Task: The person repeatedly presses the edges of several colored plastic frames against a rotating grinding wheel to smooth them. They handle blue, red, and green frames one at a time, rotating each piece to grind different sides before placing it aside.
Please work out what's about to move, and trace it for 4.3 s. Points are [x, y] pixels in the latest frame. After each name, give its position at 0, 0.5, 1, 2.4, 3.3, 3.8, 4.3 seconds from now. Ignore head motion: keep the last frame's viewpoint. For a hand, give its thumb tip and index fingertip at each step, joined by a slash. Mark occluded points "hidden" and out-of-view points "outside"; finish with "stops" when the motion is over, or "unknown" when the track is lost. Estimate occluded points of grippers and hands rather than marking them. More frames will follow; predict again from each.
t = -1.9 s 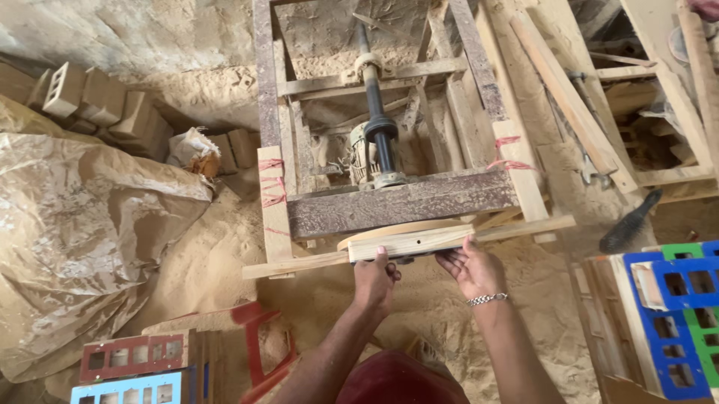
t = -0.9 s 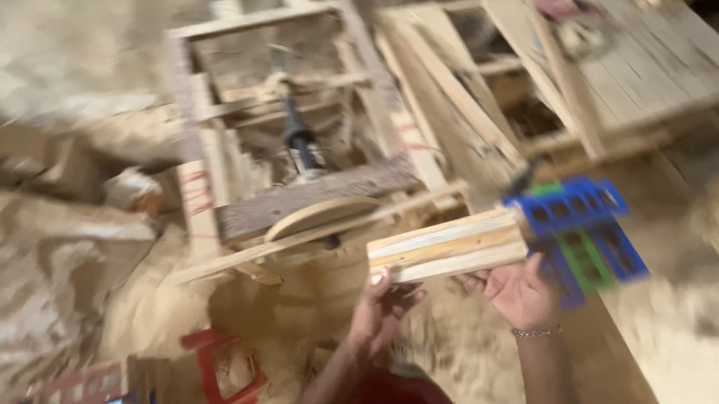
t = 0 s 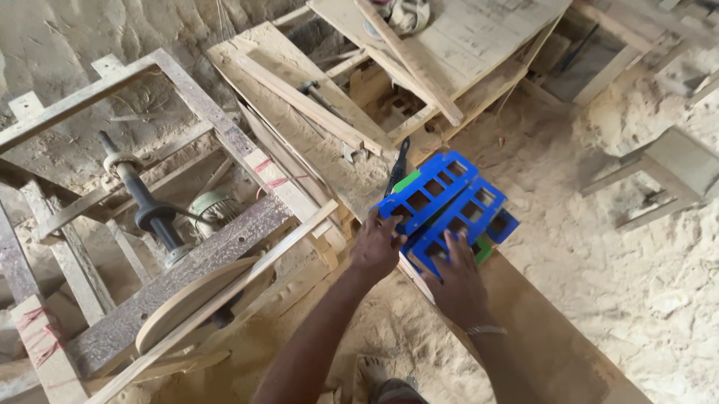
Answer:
dark blue-faced wooden switch box: [457, 226] [456, 195] hidden hidden [459, 217] stops
light blue-faced wooden switch box: outside outside outside [280, 379] [209, 323] [273, 280] [314, 229]
left hand: [404, 239]/[400, 215] [405, 222]/[411, 199] outside outside [154, 368]/[160, 367] [231, 308]/[231, 310] [291, 259]/[291, 272]
right hand: [425, 273]/[429, 254] [425, 248]/[436, 229] [351, 339]/[357, 309] [297, 388]/[287, 364] [212, 299]/[220, 325] [286, 243]/[296, 269] [338, 201]/[339, 224]

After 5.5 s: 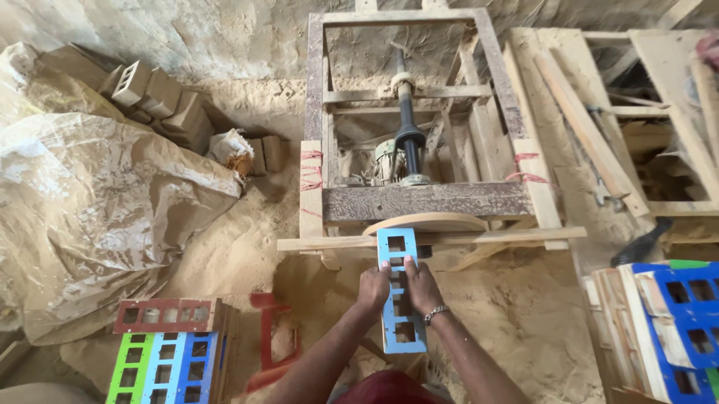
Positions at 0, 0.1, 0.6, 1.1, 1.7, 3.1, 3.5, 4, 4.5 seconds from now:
light blue-faced wooden switch box: [400, 290] [402, 290] [449, 290] [496, 286] [401, 291] [465, 245] [495, 258] [431, 313] [405, 290]
left hand: [386, 262]/[396, 275] [388, 262]/[395, 276] [435, 259]/[441, 270] [485, 265]/[482, 271] [367, 296]/[366, 291] [438, 250]/[427, 243] [454, 279]/[457, 270] [419, 303]/[423, 299] [391, 268]/[398, 281]
right hand: [408, 254]/[405, 276] [409, 255]/[403, 276] [455, 254]/[448, 276] [504, 260]/[489, 274] [457, 294]/[446, 321] [523, 236]/[513, 258] [553, 257]/[539, 258] [445, 282]/[445, 293] [415, 261]/[408, 285]

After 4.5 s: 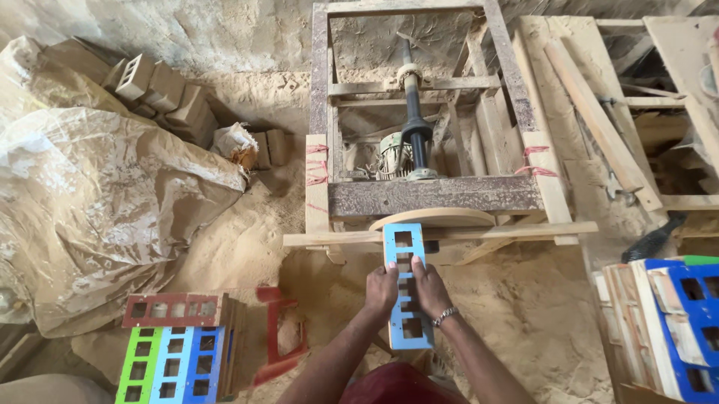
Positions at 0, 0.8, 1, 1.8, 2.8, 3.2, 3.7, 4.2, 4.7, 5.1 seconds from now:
light blue-faced wooden switch box: [407, 285] [460, 284] [476, 284] [465, 308] [433, 287] [450, 267] [442, 328] [404, 304] [411, 290] [382, 278]
left hand: [392, 264]/[399, 277] [447, 262]/[446, 269] [463, 262]/[460, 270] [437, 296]/[433, 286] [414, 252]/[423, 256] [418, 250]/[419, 249] [435, 308]/[429, 277] [373, 330]/[375, 329] [383, 319]/[392, 323] [341, 281]/[351, 290]
right hand: [416, 257]/[409, 280] [468, 256]/[461, 278] [486, 256]/[475, 277] [509, 295]/[510, 279] [480, 305]/[453, 316] [494, 266]/[481, 280] [470, 331]/[470, 314] [447, 264]/[432, 264] [431, 238]/[427, 253] [427, 244]/[419, 253]

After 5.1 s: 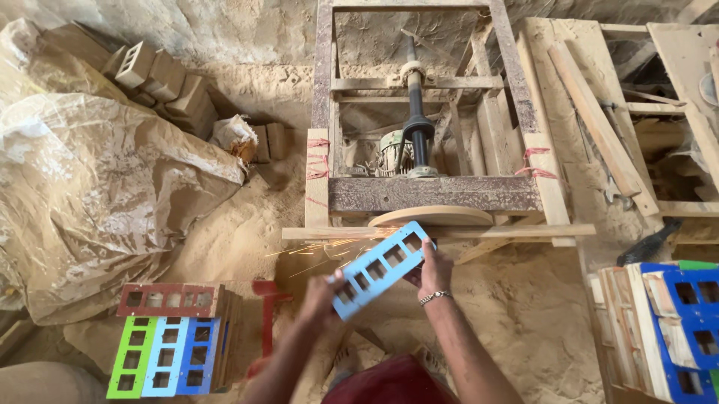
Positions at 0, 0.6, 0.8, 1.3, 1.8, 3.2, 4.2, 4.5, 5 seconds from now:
light blue-faced wooden switch box: [380, 269] [441, 296] [453, 271] [447, 269] [449, 253] [412, 284] [412, 290] [440, 292] [417, 248]
left hand: [340, 270]/[349, 280] [395, 283]/[393, 271] [416, 256]/[421, 254] [412, 241]/[422, 242] [417, 241]/[426, 242] [383, 309]/[398, 310] [376, 316]/[371, 291] [397, 325]/[371, 296] [384, 257]/[389, 253]
right hand: [426, 239]/[417, 247] [486, 299]/[475, 300] [495, 272]/[487, 275] [483, 274]/[474, 281] [490, 253]/[479, 262] [435, 236]/[426, 249] [468, 279]/[449, 270] [509, 295]/[483, 275] [470, 248]/[452, 246]

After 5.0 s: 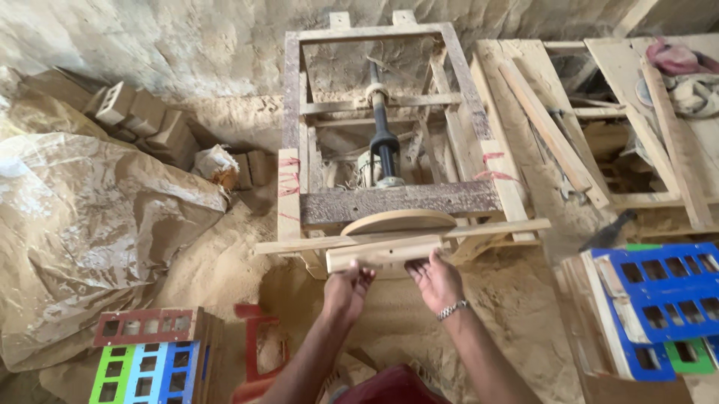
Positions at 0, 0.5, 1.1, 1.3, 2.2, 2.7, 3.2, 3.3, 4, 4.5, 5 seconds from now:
light blue-faced wooden switch box: [385, 255] [382, 231] [570, 241] [695, 300] [696, 351] hidden hidden hidden hidden [664, 352] [664, 352]
red-faced wooden switch box: [146, 327] [146, 327] [146, 327] [146, 327] [146, 327] [146, 327] [131, 302] [132, 299] [333, 306] [360, 255] [319, 236]
left hand: [353, 266]/[359, 263] [355, 233]/[360, 234] [440, 284]/[456, 292] [448, 308]/[459, 311] [427, 335]/[427, 340] [229, 357]/[204, 357] [193, 309]/[181, 303] [189, 309]/[181, 304] [340, 346]/[308, 329] [328, 264]/[329, 269] [295, 245]/[298, 250]
right hand: [435, 250]/[420, 250] [428, 229]/[418, 231] [595, 271]/[601, 246] [679, 340]/[697, 320] [638, 386]/[629, 356] [417, 335]/[409, 316] [378, 347]/[379, 326] [377, 351]/[379, 329] [371, 322]/[367, 315] [416, 253]/[400, 264] [373, 225]/[369, 250]

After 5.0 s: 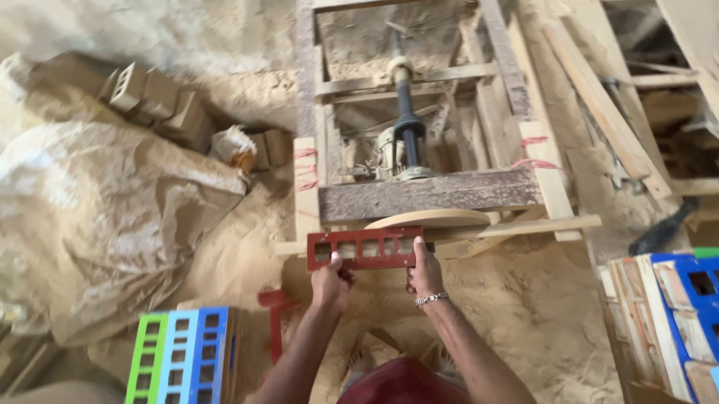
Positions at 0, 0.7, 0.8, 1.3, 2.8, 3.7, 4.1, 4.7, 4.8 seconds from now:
red-faced wooden switch box: [365, 248] [472, 236] [484, 238] [497, 318] [449, 289] [447, 342] [375, 265] [377, 246] [389, 244]
left hand: [338, 253]/[342, 258] [443, 245]/[447, 254] [455, 244]/[458, 254] [443, 327]/[423, 301] [436, 255]/[441, 265] [413, 323]/[411, 306] [353, 273]/[346, 263] [358, 260]/[354, 257] [370, 259]/[362, 258]
right hand: [422, 235]/[417, 261] [533, 228]/[523, 254] [546, 226]/[533, 252] [554, 317]/[549, 299] [460, 253]/[445, 274] [460, 315]/[472, 293] [434, 258]/[419, 278] [433, 235]/[426, 260] [445, 233]/[437, 257]

